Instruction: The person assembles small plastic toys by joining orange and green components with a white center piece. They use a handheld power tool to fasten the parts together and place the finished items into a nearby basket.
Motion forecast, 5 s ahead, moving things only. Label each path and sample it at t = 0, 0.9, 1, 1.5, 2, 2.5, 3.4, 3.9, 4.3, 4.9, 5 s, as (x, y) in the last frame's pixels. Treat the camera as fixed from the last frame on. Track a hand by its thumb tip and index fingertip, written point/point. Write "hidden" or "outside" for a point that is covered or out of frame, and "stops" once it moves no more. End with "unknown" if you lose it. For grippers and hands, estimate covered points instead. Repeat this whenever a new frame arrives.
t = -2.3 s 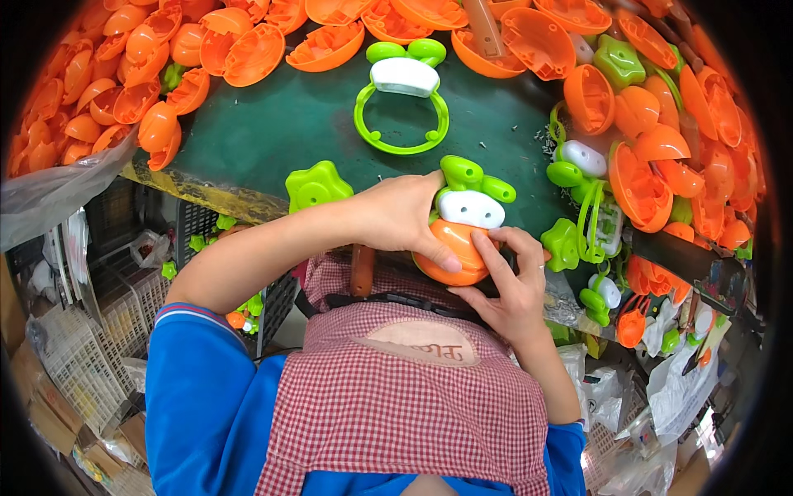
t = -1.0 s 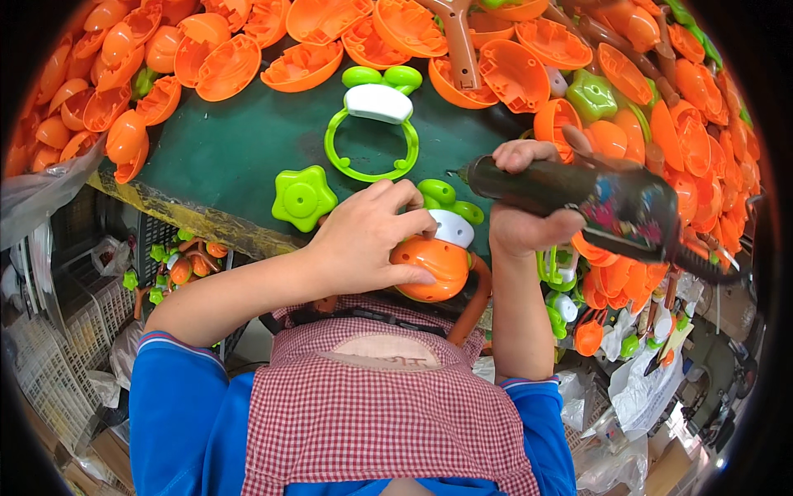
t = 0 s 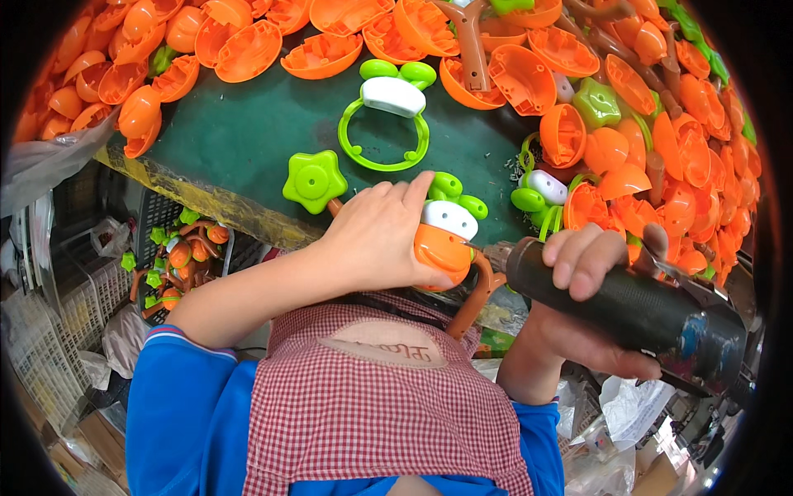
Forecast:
orange ball toy with brown branches and green stars: (439, 254) (439, 257) (440, 256) (436, 260) (458, 271) (451, 267) (459, 267) (445, 262) stops
black electric screwdriver: (626, 304) (594, 255) (638, 269) (641, 256) (624, 340) (591, 332) (625, 236) (638, 272) (629, 311) (568, 356) (565, 348)
left hand: (442, 277)/(431, 175) (450, 283)/(425, 177) (450, 287)/(426, 179) (464, 207)/(469, 189) (462, 279)/(479, 245) (450, 288)/(473, 250) (471, 262)/(483, 229) (504, 196)/(506, 185) (479, 233)/(483, 219) (444, 270)/(435, 258) (445, 271)/(435, 259)
right hand: (641, 411)/(661, 203) (608, 345)/(535, 186) (643, 347)/(597, 156) (673, 337)/(674, 181) (621, 431)/(667, 266) (578, 404)/(580, 280) (634, 267)/(632, 175) (657, 354)/(676, 213) (643, 401)/(680, 258) (547, 422)/(542, 304) (542, 427)/(529, 305)

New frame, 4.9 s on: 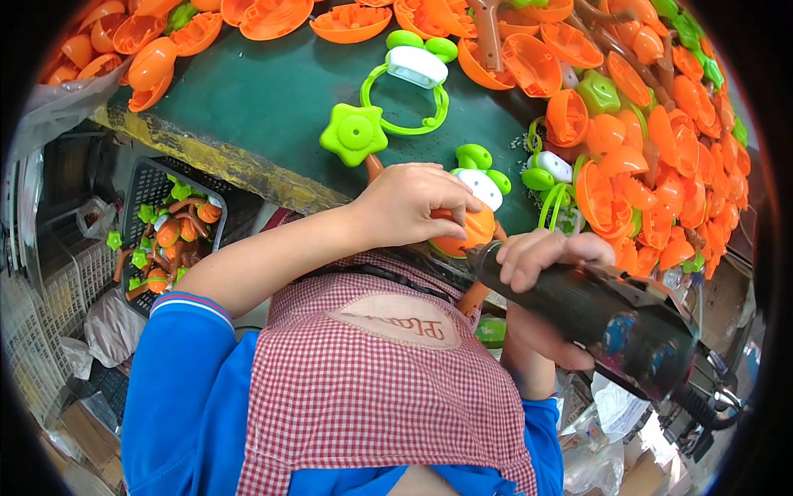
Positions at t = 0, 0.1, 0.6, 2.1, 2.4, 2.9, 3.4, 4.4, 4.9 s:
orange ball toy with brown branches and green stars: (465, 227) (464, 227) (464, 226) (460, 229) (350, 139) (122, 296) (173, 250) hidden hidden
black electric screwdriver: (589, 310) (581, 301) (620, 302) (649, 279) (658, 291) (627, 215) (629, 285) (658, 299) (658, 299)
orange half shell: hidden hidden hidden hidden hidden hidden hidden (569, 319) (597, 303)
left hand: (457, 236)/(449, 223) (458, 237)/(449, 224) (457, 237)/(454, 221) (444, 257)/(446, 165) (340, 122)/(349, 116) (124, 298)/(132, 297) (347, 235)/(364, 218) (376, 215)/(396, 184) (595, 475)/(511, 479)
right hand: (586, 364)/(573, 244) (580, 371)/(558, 249) (634, 390)/(649, 220) (673, 347)/(670, 199) (684, 351)/(693, 249) (669, 254)/(656, 193) (655, 323)/(647, 238) (572, 327)/(581, 330) (586, 307)/(594, 319)

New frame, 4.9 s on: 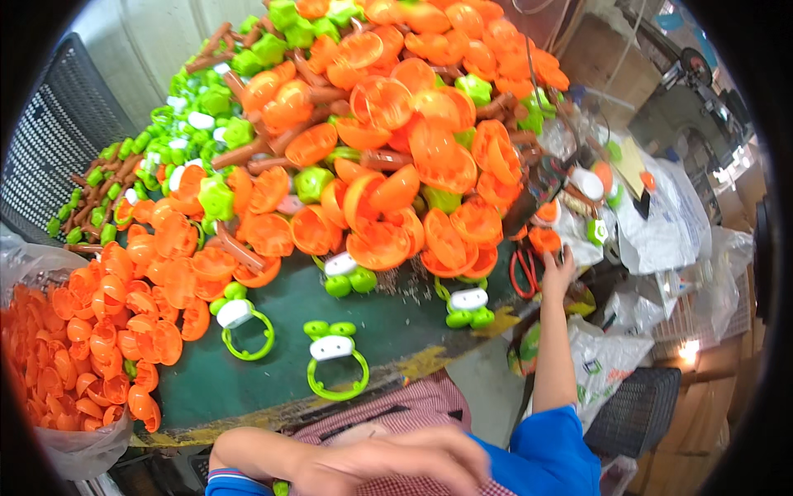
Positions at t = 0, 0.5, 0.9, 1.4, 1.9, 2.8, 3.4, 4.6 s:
green ring with white piece and leaves: (336, 365) (336, 365) (336, 365) (347, 357) (340, 358) (332, 369) (335, 368) (355, 339)
brown branch with green star: hidden (566, 170) (559, 165) (570, 130) (430, 326) (406, 335) (406, 339) hidden
left hand: (341, 495)/outside (458, 453)/outside (454, 419)/(470, 432) (364, 395)/(363, 392) (343, 402)/(341, 393) (337, 412)/(333, 401) (342, 408)/(339, 400) (138, 181)/(138, 174)
right hand: (546, 253)/(566, 245) (555, 246)/(568, 235) (560, 176)/(568, 164) (571, 148)/(582, 148) (435, 355)/(436, 334) (413, 357)/(413, 337) (413, 361)/(413, 338) (372, 387)/(355, 374)

